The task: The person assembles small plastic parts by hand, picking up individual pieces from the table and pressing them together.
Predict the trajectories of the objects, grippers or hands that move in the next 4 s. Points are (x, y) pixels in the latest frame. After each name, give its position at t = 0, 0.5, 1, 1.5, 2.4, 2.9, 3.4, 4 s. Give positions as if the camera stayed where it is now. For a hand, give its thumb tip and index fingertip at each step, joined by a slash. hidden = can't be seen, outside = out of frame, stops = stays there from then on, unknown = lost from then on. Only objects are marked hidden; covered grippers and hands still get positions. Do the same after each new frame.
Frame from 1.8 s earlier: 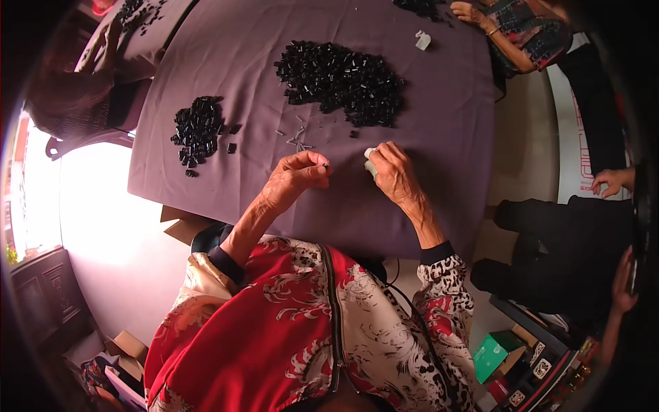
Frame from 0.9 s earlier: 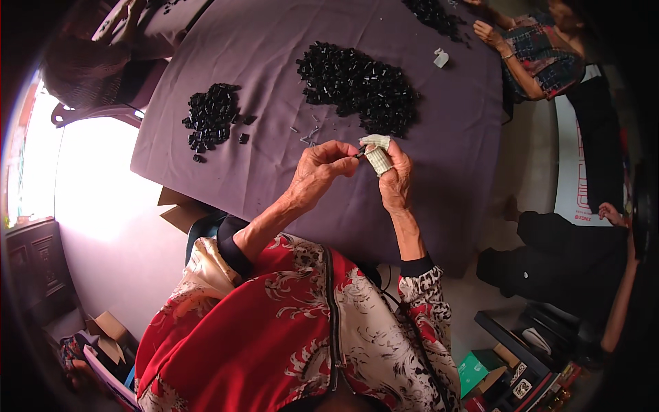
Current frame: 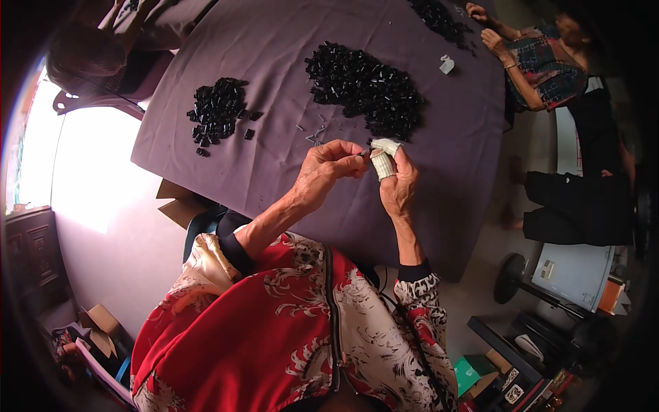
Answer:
small black plastic part: (370, 150) (367, 156) (371, 151) (364, 156) (360, 156) (361, 165) hidden hidden
left hand: (358, 156)/(362, 154) (357, 161)/(359, 158) (355, 161)/(357, 158) (356, 163)/(357, 157) (355, 165)/(355, 163) (352, 163)/(354, 163) (354, 168)/(358, 172) (357, 173)/(358, 176)
right hand: (379, 155)/(377, 145) (372, 159)/(369, 149) (378, 151)/(373, 141) (377, 160)/(369, 147) (367, 164)/(365, 151) (367, 172)/(364, 157) (363, 174)/(361, 166) (364, 177)/(364, 173)

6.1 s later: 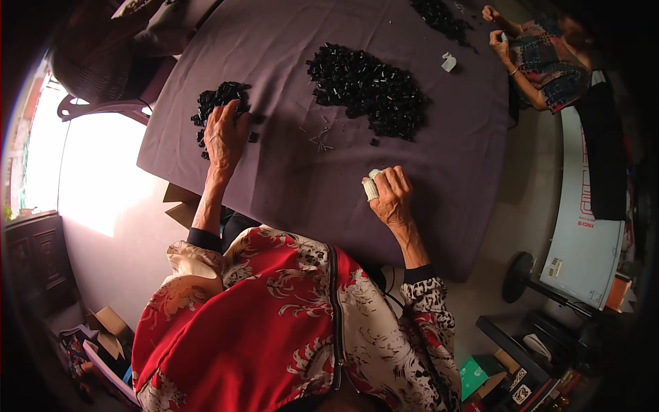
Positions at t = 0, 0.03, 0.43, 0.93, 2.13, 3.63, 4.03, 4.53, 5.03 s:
handful of black plastic parts: hidden hidden (350, 98) (367, 116) (348, 131) stops
small black plastic part: hidden hidden hidden hidden (382, 159) (353, 166) (353, 159) (352, 150) (352, 140)
left hand: (246, 115)/(238, 103) (251, 114)/(242, 100) (358, 114)/(355, 82) (374, 157)/(380, 133) (357, 195)/(362, 181) (347, 167)/(351, 163) (319, 135)/(318, 129) (318, 115)/(320, 112) (345, 139)/(345, 141)
right hand: (370, 179)/(379, 181) (371, 179)/(379, 181) (371, 178)/(379, 181) (373, 179)/(380, 180) (394, 175)/(393, 161) (360, 170)/(361, 165) (363, 165)/(362, 153) unknown

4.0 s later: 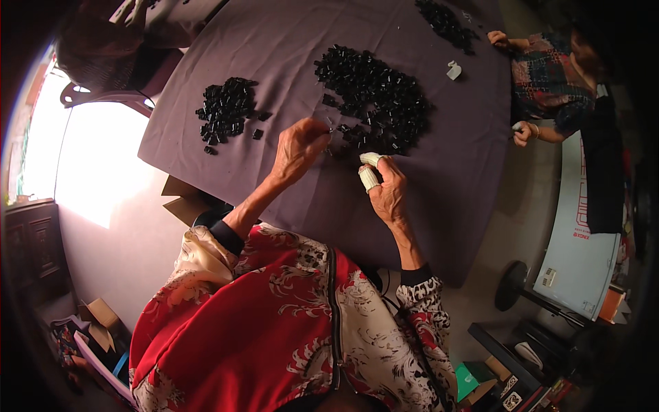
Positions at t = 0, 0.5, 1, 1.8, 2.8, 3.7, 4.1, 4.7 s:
small black plastic part: (358, 164) (359, 155) (359, 145) (367, 160) (363, 164) (345, 142) (360, 158) (366, 158)
left hand: (326, 138)/(325, 132) (325, 117)/(327, 114) (352, 144)/(352, 145) (361, 165)/(363, 157) (361, 170)/(362, 163) (343, 146)/(343, 143) (358, 161)/(359, 156) (363, 162)/(363, 156)

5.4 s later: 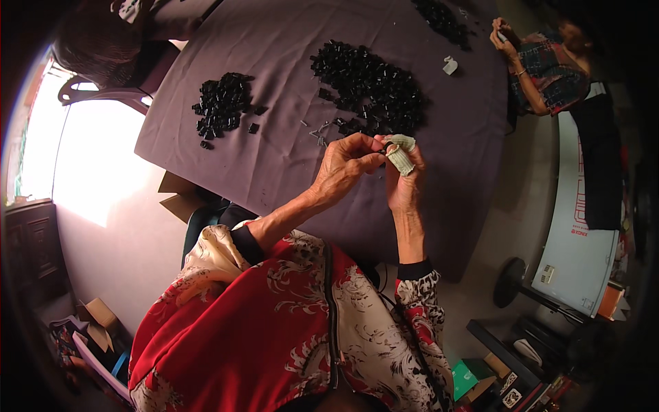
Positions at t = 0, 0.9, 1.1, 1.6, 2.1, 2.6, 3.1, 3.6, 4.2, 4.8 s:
small black plastic part: (382, 151) (378, 150) (376, 155) (371, 151) (371, 157) hidden hidden hidden hidden (349, 159)
small black plastic part: (386, 146) (382, 147) (379, 147) (377, 154) (374, 160) hidden hidden hidden hidden hidden
left hand: (382, 157)/(381, 152) (378, 154)/(378, 152) (375, 151)/(375, 151) (368, 152)/(371, 152) (365, 154)/(368, 157) (361, 159)/(364, 163) (362, 164)/(362, 167) (359, 167)/(360, 171) (360, 174)/(358, 177) (348, 166)/(347, 168)
right hand: (392, 149)/(391, 140) (390, 154)/(388, 141) (384, 156)/(383, 137) (377, 161)/(381, 141) (369, 164)/(374, 149) (365, 165)/(372, 160) (366, 169)/(369, 166) (350, 171)/(369, 169) (354, 176)/(369, 177) (351, 176)/(367, 168)

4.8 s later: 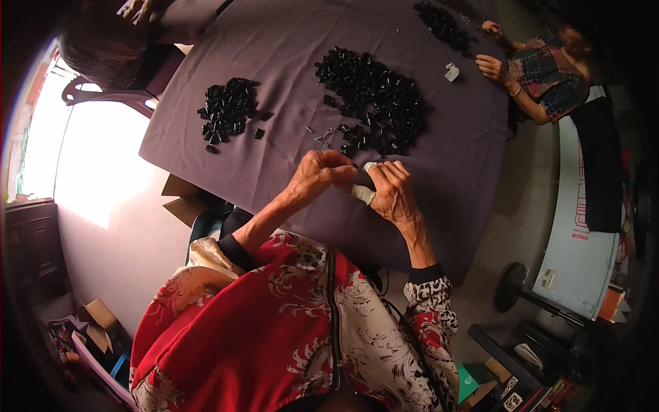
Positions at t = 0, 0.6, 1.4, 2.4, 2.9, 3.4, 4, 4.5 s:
small black plastic part: hidden (380, 169) (370, 173) hidden hidden (345, 141) (360, 146) (359, 154)
thin metal pin: (309, 129) (309, 129) (309, 129) hidden hidden hidden (355, 148) (357, 154)
left hand: (353, 172)/(352, 175) (248, 116)/(244, 107) (350, 189)/(352, 177) (311, 139)/(311, 134) (308, 134)/(312, 128) (339, 143)/(337, 137) (352, 154)/(353, 148) (353, 159)/(356, 153)
right hand: (356, 183)/(372, 175) (413, 182)/(411, 173) (376, 176)/(378, 171) (356, 168)/(356, 161) (349, 157)/(347, 150) (359, 147)/(355, 135) (375, 148)/(370, 138) (372, 155)/(370, 145)

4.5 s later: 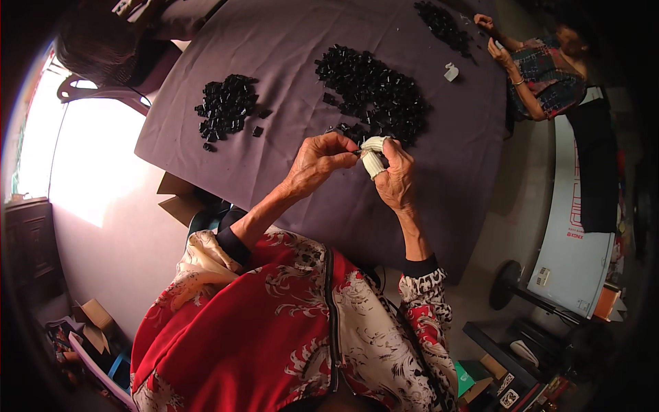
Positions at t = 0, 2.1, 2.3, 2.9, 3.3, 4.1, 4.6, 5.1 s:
small black plastic part: (358, 152) (374, 156) (373, 155) (369, 153) (369, 151) hidden hidden hidden
left hand: (353, 158)/(355, 152) (371, 161)/(371, 155) (370, 160)/(371, 156) (366, 157)/(367, 154) (361, 148)/(362, 149) (363, 151)/(367, 156) (362, 155)/(364, 159) (364, 171)/(364, 175)
right hand: (372, 155)/(370, 144) (401, 157)/(390, 143) (394, 156)/(386, 143) (386, 160)/(377, 145) (377, 158)/(377, 138) (370, 160)/(373, 153) (360, 158)/(368, 154) (351, 177)/(372, 172)

